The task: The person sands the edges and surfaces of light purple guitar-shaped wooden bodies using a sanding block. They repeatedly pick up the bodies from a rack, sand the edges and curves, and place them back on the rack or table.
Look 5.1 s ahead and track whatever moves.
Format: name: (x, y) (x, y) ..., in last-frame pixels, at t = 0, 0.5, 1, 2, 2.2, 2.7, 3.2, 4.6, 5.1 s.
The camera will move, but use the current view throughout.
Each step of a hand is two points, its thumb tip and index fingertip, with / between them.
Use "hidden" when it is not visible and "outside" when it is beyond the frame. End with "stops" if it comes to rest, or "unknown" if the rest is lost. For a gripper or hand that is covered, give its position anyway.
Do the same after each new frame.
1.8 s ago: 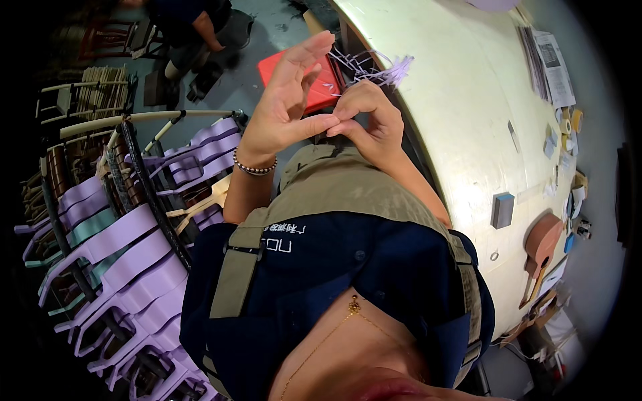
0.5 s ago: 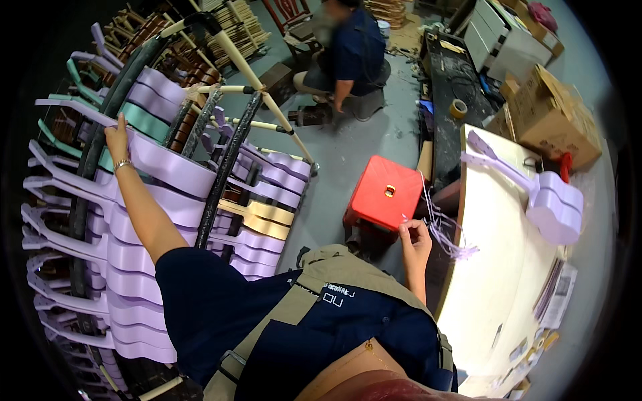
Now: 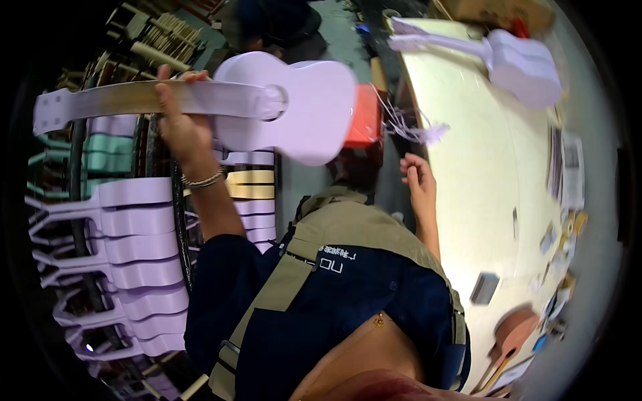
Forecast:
light purple ukulele body with neck: (256, 103) (486, 209) (509, 210) (517, 191) (518, 194) (497, 191) (502, 194) (494, 187) (494, 190)
left hand: (158, 86)/(170, 67) (415, 112)/(422, 102) (416, 66)/(430, 75) (451, 66)/(462, 73) (445, 63)/(456, 72) (432, 82)/(442, 97) (439, 86)/(448, 99) (428, 81)/(436, 94) (437, 84)/(449, 100)
right hand: (409, 167)/(407, 157) (484, 236)/(470, 212) (493, 261)/(486, 226) (499, 258)/(486, 226) (501, 256)/(488, 227) (445, 221)/(462, 216) (454, 218)/(460, 219) (436, 223)/(455, 215) (478, 250)/(470, 230)

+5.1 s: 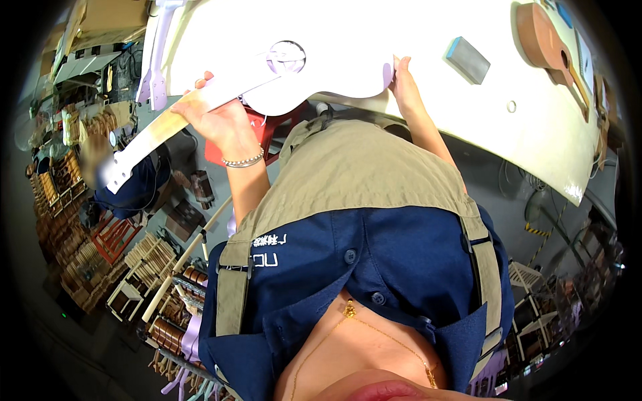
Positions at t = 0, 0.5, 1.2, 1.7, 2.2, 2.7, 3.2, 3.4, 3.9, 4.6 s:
light purple ukulele body with neck: (284, 64) (272, 73) (303, 45) (261, 83) (252, 115) (251, 104) (260, 95) (258, 86) (256, 81) (328, 16)
left hand: (169, 112)/(190, 90) (171, 125)/(171, 67) (240, 82)/(216, 34) (167, 118)/(170, 109) (200, 123)/(210, 107) (198, 121)/(205, 112) (208, 121)/(214, 109) (186, 117)/(190, 109) (169, 88)/(154, 83) outside
right hand: (409, 56)/(384, 52) (377, 78)/(379, 59) (355, 81)/(359, 64) (367, 88)/(380, 54) (315, 143)/(305, 39) (362, 88)/(333, 35) (368, 85)/(345, 29) (401, 71)/(366, 16) (350, 81)/(383, 12) (362, 62)/outside

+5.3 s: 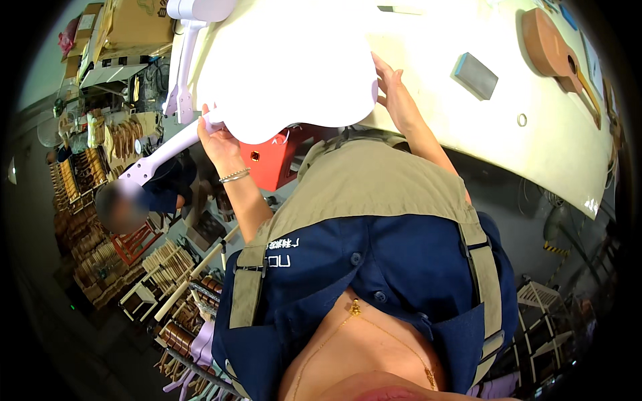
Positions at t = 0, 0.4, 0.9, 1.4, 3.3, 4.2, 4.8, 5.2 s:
light purple ukulele body with neck: (266, 85) (269, 84) (291, 93) (316, 83) (184, 118) (191, 102) (217, 70) (272, 30)
left hand: (199, 118)/(205, 105) (190, 124)/(201, 110) (204, 113)/(209, 92) (232, 100)/(246, 74) (151, 80)/(135, 76) (154, 58)/(132, 59) (194, 13)/(155, 13) outside
right hand: (404, 65)/(372, 56) (408, 61)/(373, 55) (415, 75)/(395, 61) (415, 90)/(412, 60) (409, 63)/(374, 77) (412, 66)/(379, 76) (347, 61)/(342, 23) (254, 34)/outside

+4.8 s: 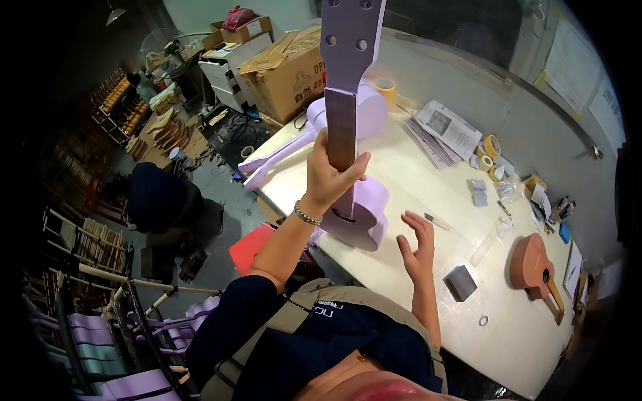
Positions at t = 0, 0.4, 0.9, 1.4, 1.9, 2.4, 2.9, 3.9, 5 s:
light purple ukulele body with neck: (349, 195) (384, 198) (381, 200) (381, 200) (377, 200) (394, 190) (406, 189) (420, 199) (396, 278)
thin strip of purple masking tape: hidden hidden (386, 132) (385, 123) (373, 124) (361, 187) (340, 225) (203, 248) hidden
left hand: (369, 158)/(351, 130) (404, 160)/(402, 128) (388, 111)/(387, 90) (384, 108)/(382, 93) (373, 104)/(367, 104) (340, 200)/(334, 204) (281, 240)/(286, 241) (122, 231)/(118, 232) (374, 235)/(377, 235)
right hand: (397, 239)/(409, 216) (369, 190)/(384, 162) (366, 179)/(386, 160) (365, 178)/(383, 157) (362, 173)/(377, 154) (409, 146)/(398, 135) (421, 139)/(430, 126) (457, 166)/(454, 138) (387, 238)/(383, 233)

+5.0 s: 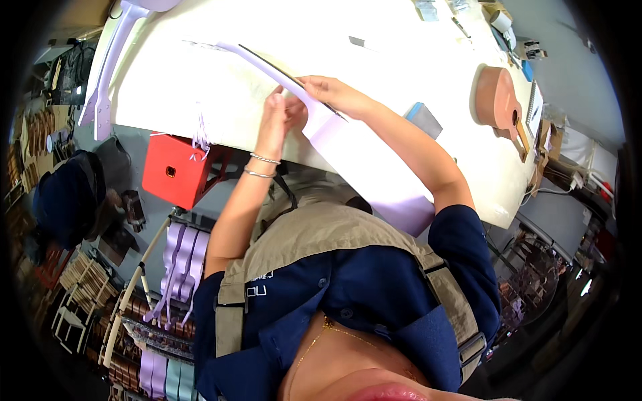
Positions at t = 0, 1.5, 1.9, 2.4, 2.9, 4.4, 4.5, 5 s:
light purple ukulele body with neck: (336, 140) (340, 151) (339, 155) (332, 141) stops
flat metal scraping knife: (366, 44) (363, 71) (456, 70) (380, 100) (352, 101) (339, 115) stops
left hand: (282, 95)/(286, 86) (313, 100)/(296, 84) (311, 98)/(301, 82) (296, 78)/(308, 76) (307, 80)/(308, 88) stops
right hand: (303, 91)/(292, 81) (362, 68)/(353, 68) (440, 73)/(456, 78) (363, 109)/(357, 106) (356, 107)/(348, 101) (359, 110)/(351, 107) stops

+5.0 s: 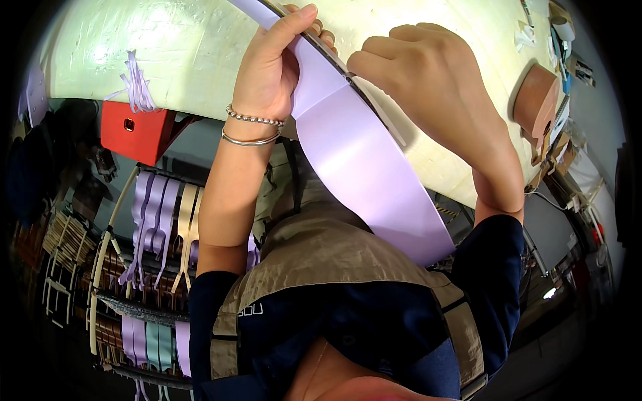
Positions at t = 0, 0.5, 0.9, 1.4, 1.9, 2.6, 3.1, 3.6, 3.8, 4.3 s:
flat metal scraping knife: (352, 74) (405, 93) (461, 55) (466, 46) outside (370, 2) (379, 22) (410, 60) (408, 62) (417, 5)
left hand: (301, 9)/(303, 20) (304, 4)/(318, 24) (346, 74)/(299, 26) (319, 45)/(300, 20) (300, 41)/(309, 24) (274, 35)/(322, 24) (271, 38)/(306, 22) (269, 36)/(297, 24) (265, 39)/(314, 47) (345, 76)/(303, 20)
right hand: (394, 76)/(386, 72) (379, 117)/(377, 91) (434, 49)/(422, 39) (468, 22)/outside outside/(368, 5) (331, 29)/(312, 15) (347, 37)/(336, 32) (370, 72)/(361, 62) (372, 75)/(364, 66) (432, 25)/(440, 13)

